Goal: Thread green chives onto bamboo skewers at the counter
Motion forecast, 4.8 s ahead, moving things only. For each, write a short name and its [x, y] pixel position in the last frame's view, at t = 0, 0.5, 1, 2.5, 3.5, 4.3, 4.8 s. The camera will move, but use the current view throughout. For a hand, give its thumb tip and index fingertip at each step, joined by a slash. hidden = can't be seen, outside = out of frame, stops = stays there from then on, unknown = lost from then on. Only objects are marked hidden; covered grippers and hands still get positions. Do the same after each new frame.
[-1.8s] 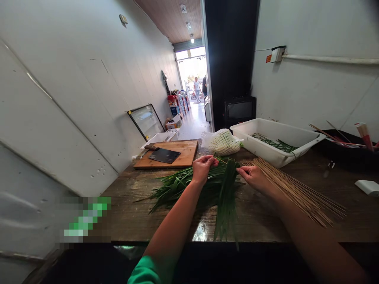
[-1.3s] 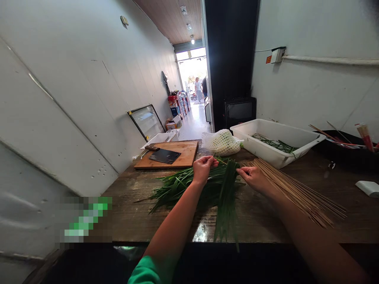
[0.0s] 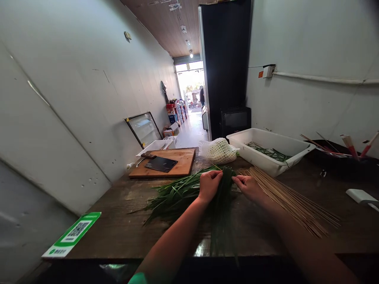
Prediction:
left hand: [223, 174]/[224, 173] [213, 177]/[212, 177] [214, 179]/[212, 180] [211, 166]/[212, 169] [216, 168]/[215, 169] [212, 166]/[215, 166] [212, 167]/[216, 169]
right hand: [232, 178]/[236, 187] [236, 175]/[242, 185] [235, 175]/[244, 185] [232, 178]/[238, 188] stops

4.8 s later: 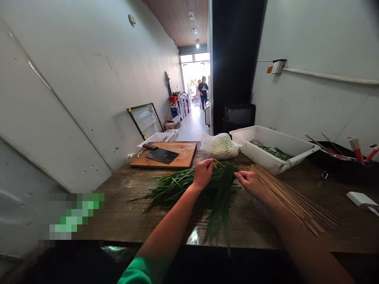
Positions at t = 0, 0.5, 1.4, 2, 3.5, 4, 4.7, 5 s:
left hand: [213, 161]/[217, 164] [221, 168]/[225, 166] [213, 169]/[212, 169] [213, 164]/[216, 162] [213, 160]/[216, 161] [213, 163]/[215, 163] [209, 168]/[209, 168] [209, 167]/[208, 168]

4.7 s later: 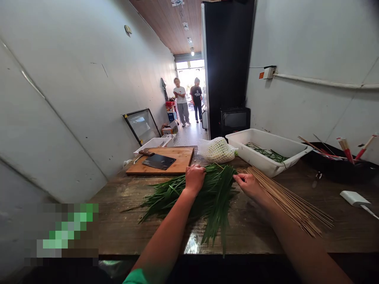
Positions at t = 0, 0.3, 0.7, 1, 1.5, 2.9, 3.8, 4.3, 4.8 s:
left hand: [206, 173]/[206, 172] [206, 172]/[206, 172] [207, 165]/[209, 166] [208, 165]/[210, 164] [209, 165]/[210, 164] [209, 165]/[212, 163] [208, 166]/[210, 165] [206, 175]/[204, 175] [206, 175]/[205, 176]

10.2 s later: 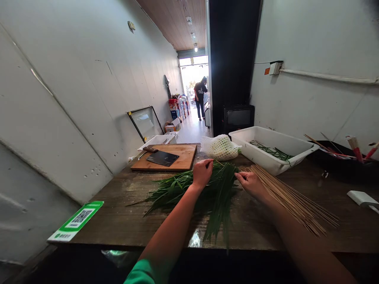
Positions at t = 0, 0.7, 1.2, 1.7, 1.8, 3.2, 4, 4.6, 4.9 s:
bamboo skewer threaded with green chives: [224, 192] [223, 192] [227, 177] [236, 169] [230, 182] [224, 188] stops
left hand: [212, 162]/[214, 160] [218, 166]/[221, 165] [217, 167]/[218, 162] [197, 184]/[199, 183] [192, 172]/[196, 173] [210, 163]/[211, 165] [213, 161]/[214, 161] [214, 160]/[216, 158] [214, 160]/[216, 159]
right hand: [234, 173]/[240, 184] [234, 174]/[238, 184] [244, 165]/[244, 174] [261, 158]/[264, 168] [246, 166]/[251, 174] [237, 171]/[241, 181] [235, 171]/[239, 181] stops

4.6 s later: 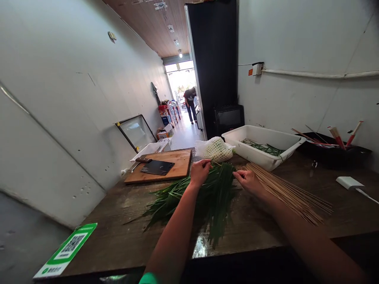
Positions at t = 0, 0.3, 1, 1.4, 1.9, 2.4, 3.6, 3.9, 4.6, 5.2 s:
green chive stalk: [211, 163] [212, 163] [212, 164] [211, 163] [212, 163] [212, 163] [214, 164] [220, 167] hidden hidden
left hand: [210, 163]/[212, 161] [210, 163]/[212, 162] [211, 163]/[213, 162] [211, 162]/[213, 163] [211, 162]/[213, 161] [211, 162]/[213, 161] [214, 164]/[215, 162] [220, 167]/[223, 165] [210, 174]/[209, 173] [212, 176]/[210, 174]

